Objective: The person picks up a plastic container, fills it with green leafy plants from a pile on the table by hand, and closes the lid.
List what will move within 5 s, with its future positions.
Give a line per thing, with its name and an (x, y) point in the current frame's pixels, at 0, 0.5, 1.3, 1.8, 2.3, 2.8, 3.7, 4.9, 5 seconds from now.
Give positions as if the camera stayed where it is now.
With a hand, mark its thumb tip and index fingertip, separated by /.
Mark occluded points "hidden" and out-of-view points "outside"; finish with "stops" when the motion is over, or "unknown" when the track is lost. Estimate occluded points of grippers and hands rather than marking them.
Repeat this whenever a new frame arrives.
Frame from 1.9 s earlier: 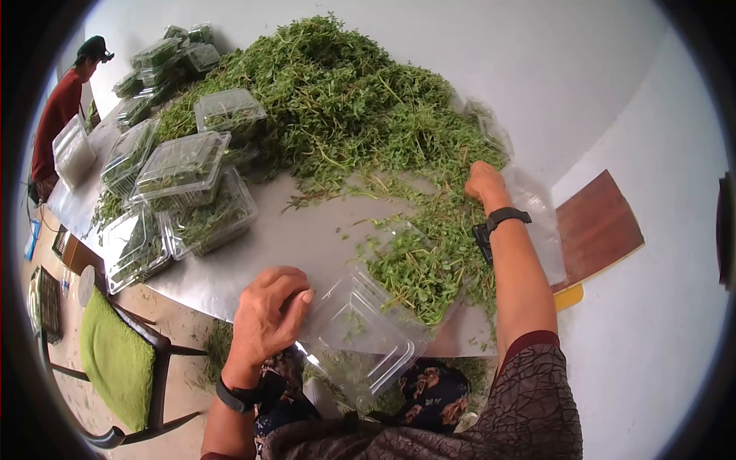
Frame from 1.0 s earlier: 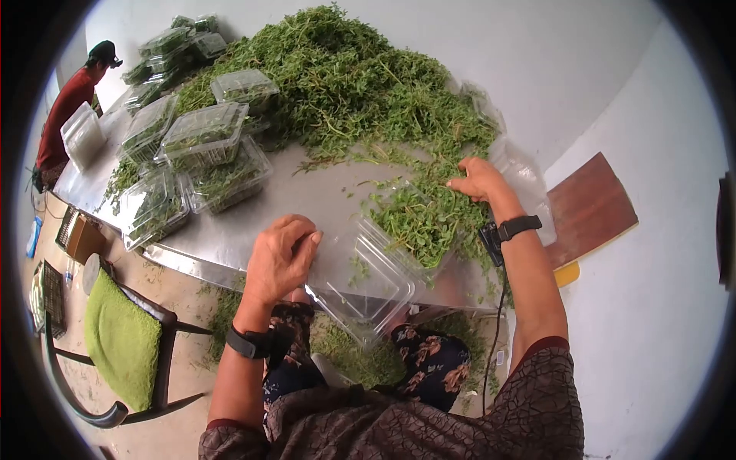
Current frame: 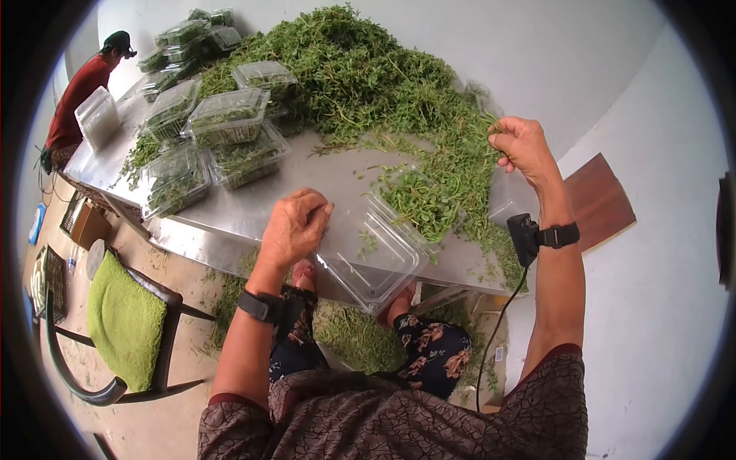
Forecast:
clear plastic clamshell container: (397, 228) (397, 228) (397, 228) (397, 228) (397, 228) (398, 232) (421, 202) (412, 215) (413, 215)
small bunch of leafy green sprigs: (482, 124) (440, 170) hidden hidden hidden hidden hidden hidden hidden
left hand: (327, 209)/(324, 208) (326, 208)/(323, 207) (327, 208)/(325, 207) (325, 209)/(322, 207) (322, 211)/(327, 207) (320, 232)/(348, 212) (388, 189)/(385, 196) (367, 194)/(376, 179) (369, 203)/(379, 179)
right hand: (490, 136)/(488, 135) (444, 169)/(444, 153) (430, 205)/(427, 190) (425, 184)/(420, 165) (469, 254)/(469, 230) (443, 274)/(448, 246) (454, 241)/(455, 236) (455, 213)/(448, 210) (457, 215)/(450, 211)

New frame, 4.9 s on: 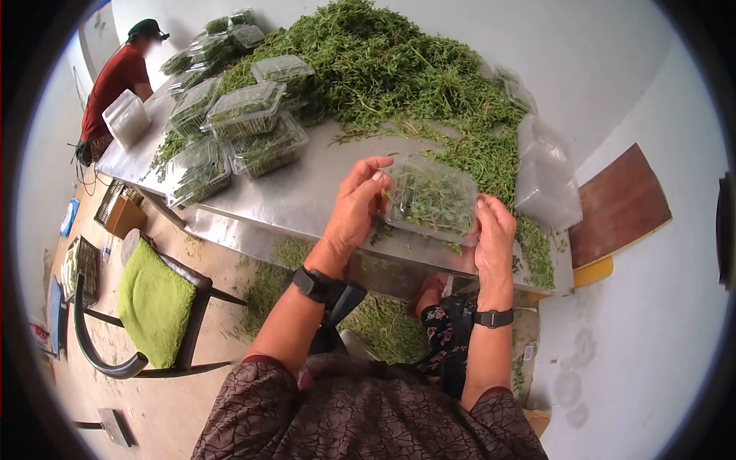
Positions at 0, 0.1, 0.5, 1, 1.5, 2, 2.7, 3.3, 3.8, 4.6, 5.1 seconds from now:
left hand: (381, 180)/(391, 165) (381, 189)/(393, 165) (393, 188)/(399, 185) (392, 180)/(401, 181) (385, 176)/(399, 185) (381, 173)/(396, 189) (390, 185)/(390, 169) (394, 186)/(399, 176) (397, 177)/(400, 173) (393, 182)/(403, 172) (391, 181)/(398, 170)
right hand: (476, 201)/(470, 197) (478, 203)/(471, 198) (482, 202)/(477, 197) (487, 206)/(475, 201) (484, 210)/(457, 218) (471, 202)/(451, 208) (485, 202)/(476, 199) (482, 202)/(473, 204) (484, 203)/(475, 204) (501, 205)/(479, 204) (483, 234)/(483, 212)

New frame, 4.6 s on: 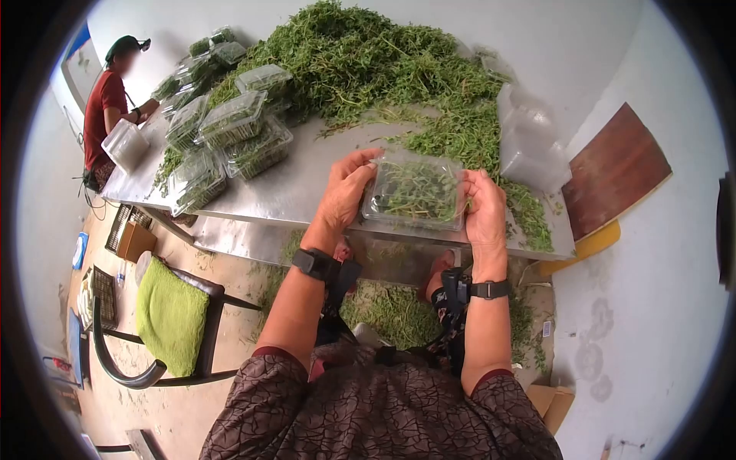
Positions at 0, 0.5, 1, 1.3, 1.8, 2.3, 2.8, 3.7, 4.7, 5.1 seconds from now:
left hand: (374, 164)/(383, 154) (371, 163)/(378, 153) (374, 164)/(378, 162) (374, 165)/(380, 166) (376, 165)/(381, 167) (377, 162)/(378, 162) (371, 170)/(375, 164) (380, 182)/(383, 176) (380, 168)/(383, 164) (379, 173)/(379, 156)
right hand: (481, 170)/(460, 173) (468, 201)/(465, 181) (460, 195)/(462, 190) (458, 200)/(452, 194) (465, 197)/(454, 198) (464, 195)/(465, 180) (467, 195)/(468, 179) (468, 193)/(468, 178) (468, 194)/(467, 179) (466, 171)/(460, 170)

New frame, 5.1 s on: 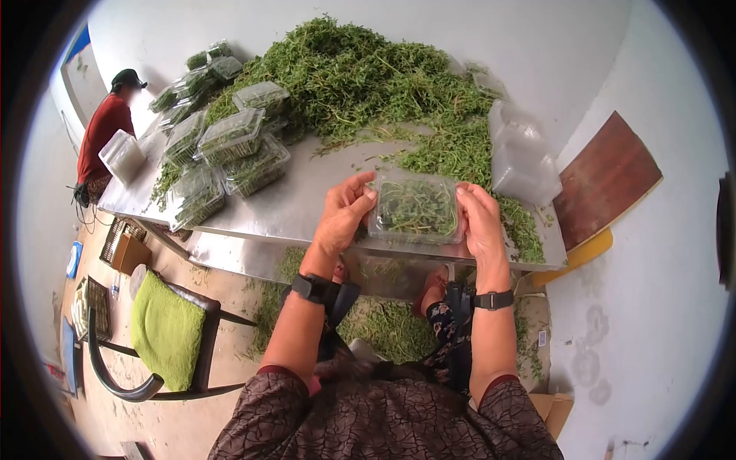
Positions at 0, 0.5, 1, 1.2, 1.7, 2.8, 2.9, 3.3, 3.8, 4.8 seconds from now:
clear plastic clamshell container: (415, 208) (415, 208) (417, 228) (409, 243) (402, 263) (406, 230) (405, 232) (408, 219) (417, 214) (405, 204)
left hand: (375, 191)/(374, 175) (375, 190)/(375, 176) (377, 187)/(379, 194) (368, 201)/(371, 209) (361, 218)/(369, 221) (367, 199)/(371, 199) (364, 193)/(371, 196) (379, 176)/(373, 167) (428, 267)/(400, 195) (377, 224)/(364, 180)
right hand: (459, 188)/(453, 187) (457, 185)/(456, 200) (464, 200)/(459, 209) (460, 218)/(456, 225) (455, 237)/(452, 242) (460, 218)/(459, 216) (458, 218)/(457, 222) (463, 213)/(456, 224) (468, 216)/(461, 213) (442, 230)/(444, 216)

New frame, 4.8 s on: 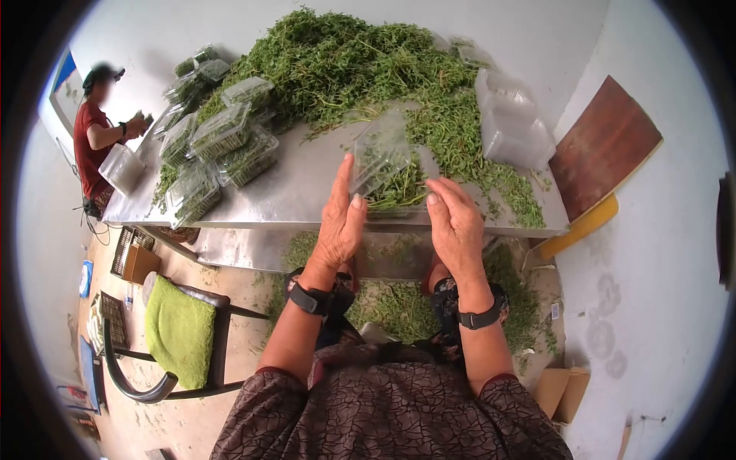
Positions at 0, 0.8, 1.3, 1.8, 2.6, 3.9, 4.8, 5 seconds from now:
right hand: (431, 197)/(433, 184) (439, 198)/(439, 185) (430, 195)/(432, 181) (404, 188)/(412, 181) (408, 192)/(417, 187) (452, 130)/(450, 132) (461, 155)/(460, 156) (466, 147)/(462, 149)

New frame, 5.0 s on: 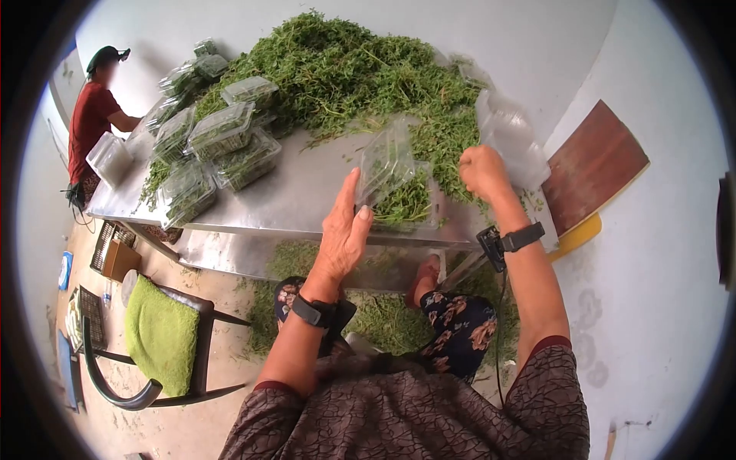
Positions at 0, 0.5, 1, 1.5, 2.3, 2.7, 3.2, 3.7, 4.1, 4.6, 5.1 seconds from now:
small bunch of leafy green sprigs: (457, 168) (427, 178) (415, 191) hidden hidden hidden hidden hidden hidden hidden hidden
small bunch of leafy green sprigs: hidden hidden hidden hidden hidden hidden (443, 127) (446, 132) (426, 160) hidden hidden
right hand: (467, 166)/(462, 168) (434, 167)/(432, 168) (448, 193)/(444, 180) (419, 226)/(421, 204) (454, 146)/(451, 130) (438, 131)/(436, 118) (447, 131)/(447, 133) (449, 124)/(445, 126) (434, 147)/(426, 145) (439, 169)/(436, 156) (414, 188)/(412, 173)

